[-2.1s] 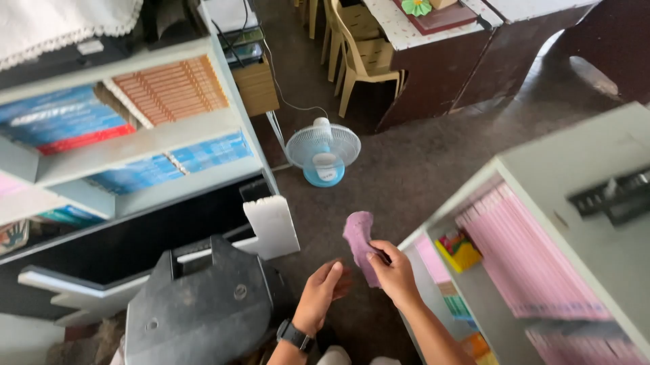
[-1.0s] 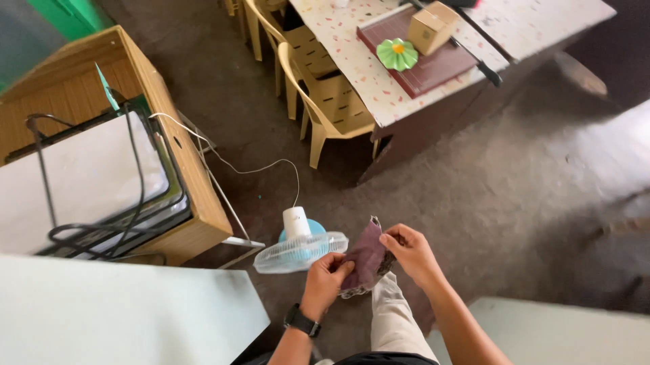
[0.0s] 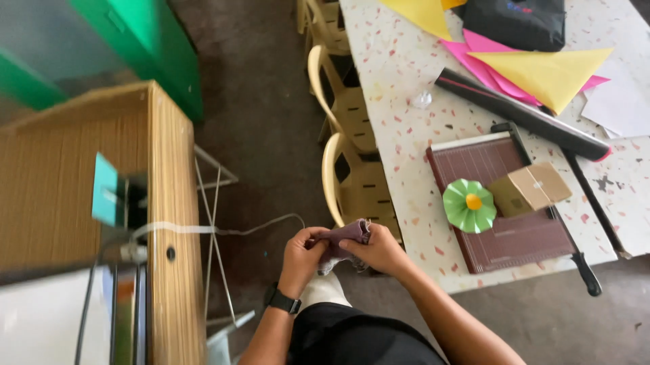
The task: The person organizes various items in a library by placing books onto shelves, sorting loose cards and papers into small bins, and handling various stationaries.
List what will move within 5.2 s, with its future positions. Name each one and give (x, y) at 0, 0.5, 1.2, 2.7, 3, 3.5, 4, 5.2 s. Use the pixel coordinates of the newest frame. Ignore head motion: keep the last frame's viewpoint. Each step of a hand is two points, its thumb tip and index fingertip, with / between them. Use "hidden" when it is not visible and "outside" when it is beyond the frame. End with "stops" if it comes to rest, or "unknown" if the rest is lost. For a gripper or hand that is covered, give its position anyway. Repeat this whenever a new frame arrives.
purple cleaning cloth: (342, 243) (338, 143) (213, 49) outside outside outside outside outside
left hand: (330, 243)/(332, 233) (320, 142)/(325, 133) (198, 54)/(200, 53) outside outside outside outside outside
right hand: (344, 248)/(346, 237) (347, 136)/(341, 127) (221, 33)/(226, 37) outside outside outside outside outside

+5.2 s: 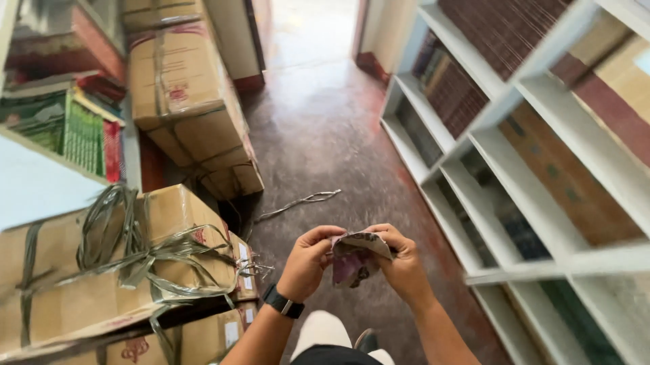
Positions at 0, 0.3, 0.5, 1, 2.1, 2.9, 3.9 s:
purple cleaning cloth: (355, 257) (303, 170) (272, 144) (219, 58) (161, 94) hidden hidden
red paperback book: hidden hidden hidden hidden hidden (101, 89) (74, 57)
left hand: (337, 241)/(343, 233) (280, 167)/(289, 163) (262, 153)/(262, 137) (183, 75)/(187, 81) (70, 79)/(51, 77) (63, 60)/(38, 62) (40, 76)/(17, 82)
right hand: (365, 245)/(357, 242) (309, 158)/(300, 157) (293, 137)/(264, 137) (236, 61)/(212, 53) (143, 86)/(132, 85) (120, 100)/(122, 96) (99, 67)/(84, 51)

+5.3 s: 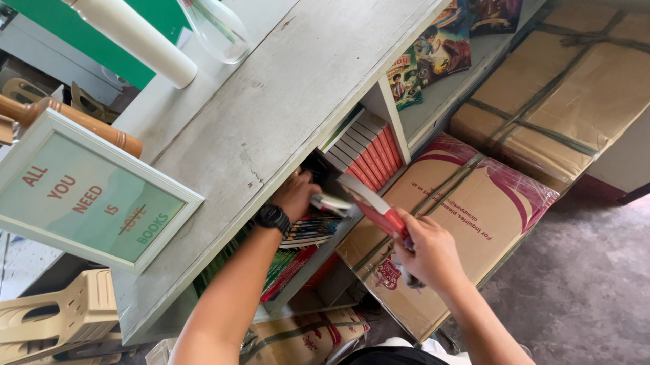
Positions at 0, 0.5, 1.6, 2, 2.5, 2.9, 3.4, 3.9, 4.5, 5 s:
purple cleaning cloth: (408, 268) hidden (350, 254) (350, 248) (350, 241) (346, 242) (332, 243) (344, 241) (420, 252) (440, 289)
Cambodia guidebook: hidden hidden (328, 196) (323, 192) (321, 192) (327, 191) (311, 202) (326, 216) (375, 237) (328, 245)
red paperback book: (372, 205) (329, 179) (335, 185) stops
left hand: (313, 195)/(322, 196) (306, 209)/(312, 204) (304, 196)/(305, 190) (303, 190)/(313, 177) (288, 212)/(291, 202) (288, 220)/(291, 200) (296, 217)/(297, 204) (287, 221)/(291, 199) (358, 258)/(351, 242) (330, 271)/(324, 267)
right hand: (399, 243)/(394, 213) (342, 200)/(342, 184) (341, 226)/(341, 214) (335, 212)/(343, 208) (340, 218)/(347, 212) (340, 213)/(339, 206) (319, 216)/(312, 197) (340, 224)/(334, 212) (410, 223)/(403, 200) (418, 262)/(399, 248)

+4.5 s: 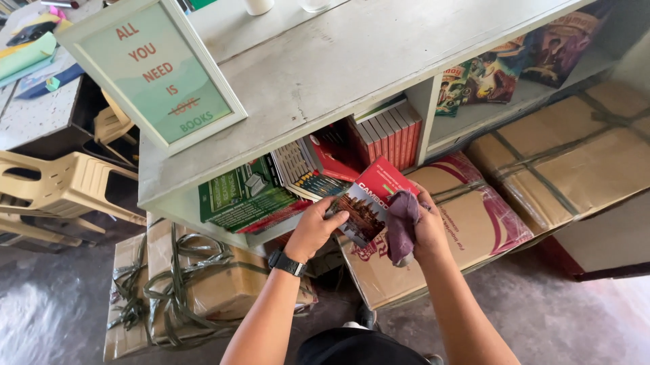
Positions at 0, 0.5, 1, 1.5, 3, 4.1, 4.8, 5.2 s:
purple cleaning cloth: (401, 227) (405, 260) (389, 262) (389, 238) (362, 220) (354, 216) (346, 183) (352, 202)
Cambodia guidebook: (370, 201) (327, 194) (249, 192) (242, 188) (242, 188) (242, 188) (242, 188) (242, 195)
red paperback book: (335, 159) (335, 159) (335, 159) (335, 159) (358, 158) (350, 158) hidden hidden
left hand: (348, 212)/(347, 199) (320, 216)/(316, 211) (247, 209)/(243, 210) (326, 227)/(324, 226) (361, 183)/(366, 160) (321, 217)/(312, 198) (261, 212)/(263, 209) (232, 208)/(222, 217)
right hand: (403, 200)/(405, 181) (397, 233)/(385, 217) (373, 229)/(368, 223) (370, 210)/(371, 202) (359, 193)/(365, 193) (347, 184)/(352, 176) (345, 169)/(350, 167) (352, 174)/(361, 181)

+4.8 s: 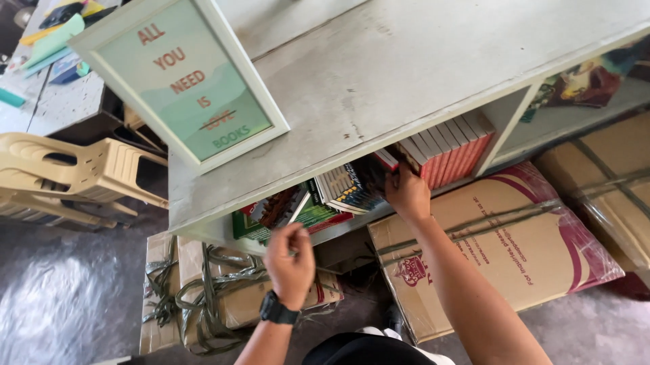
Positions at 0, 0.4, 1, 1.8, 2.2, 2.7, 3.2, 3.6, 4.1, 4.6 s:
purple cleaning cloth: (391, 193) (395, 213) (403, 215) (407, 221) (394, 214) (387, 201) (385, 219) (404, 257) (463, 296) (428, 260)
red paperback book: hidden hidden hidden hidden hidden hidden hidden hidden (391, 180) (369, 225)
pair of red-and-white guidebooks: (385, 161) (395, 163) (404, 165) (402, 162) (398, 165) (394, 162) (389, 160) (413, 190) (478, 220) (426, 192)
left hand: (301, 231)/(303, 228) (268, 223)/(257, 230) (272, 225)/(252, 212) (291, 227)/(278, 197) (382, 152)/(379, 149) (379, 146)/(379, 138) (379, 158)/(382, 143) (400, 145)/(384, 137) (396, 158)/(344, 149) (349, 236)/(349, 187)
right hand: (390, 177)/(396, 175) (397, 182)/(407, 190) (406, 189)/(414, 196) (400, 190)/(410, 199) (396, 191)/(405, 194) (392, 187)/(400, 179) (386, 186)/(392, 190) (411, 227)/(420, 242) (476, 255)/(485, 280) (425, 223)/(434, 228)

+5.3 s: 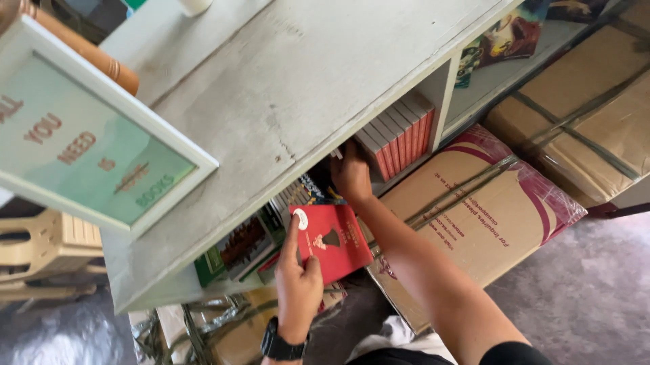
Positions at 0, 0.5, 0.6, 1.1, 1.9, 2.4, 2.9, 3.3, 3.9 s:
purple cleaning cloth: hidden hidden hidden hidden hidden hidden (365, 242) (377, 234) (382, 243)
red paperback book: (331, 241) (326, 241) (327, 241) (327, 241) (330, 237) (337, 216) (354, 170) (358, 161) (361, 162)
left hand: (308, 261)/(296, 216) (305, 255)/(290, 210) (304, 254)/(290, 210) (304, 252)/(291, 208) (305, 247)/(289, 204) (311, 227)/(303, 178) (348, 154)/(331, 135) (352, 142)/(342, 140) (380, 187)/(362, 166)
right hand: (336, 156)/(347, 136) (331, 164)/(338, 158) (330, 165)/(339, 159) (314, 174)/(319, 169) (315, 171)/(325, 143) (373, 181)/(367, 169) (354, 207)/(363, 182) (367, 186)/(372, 191) (366, 206)/(373, 204)

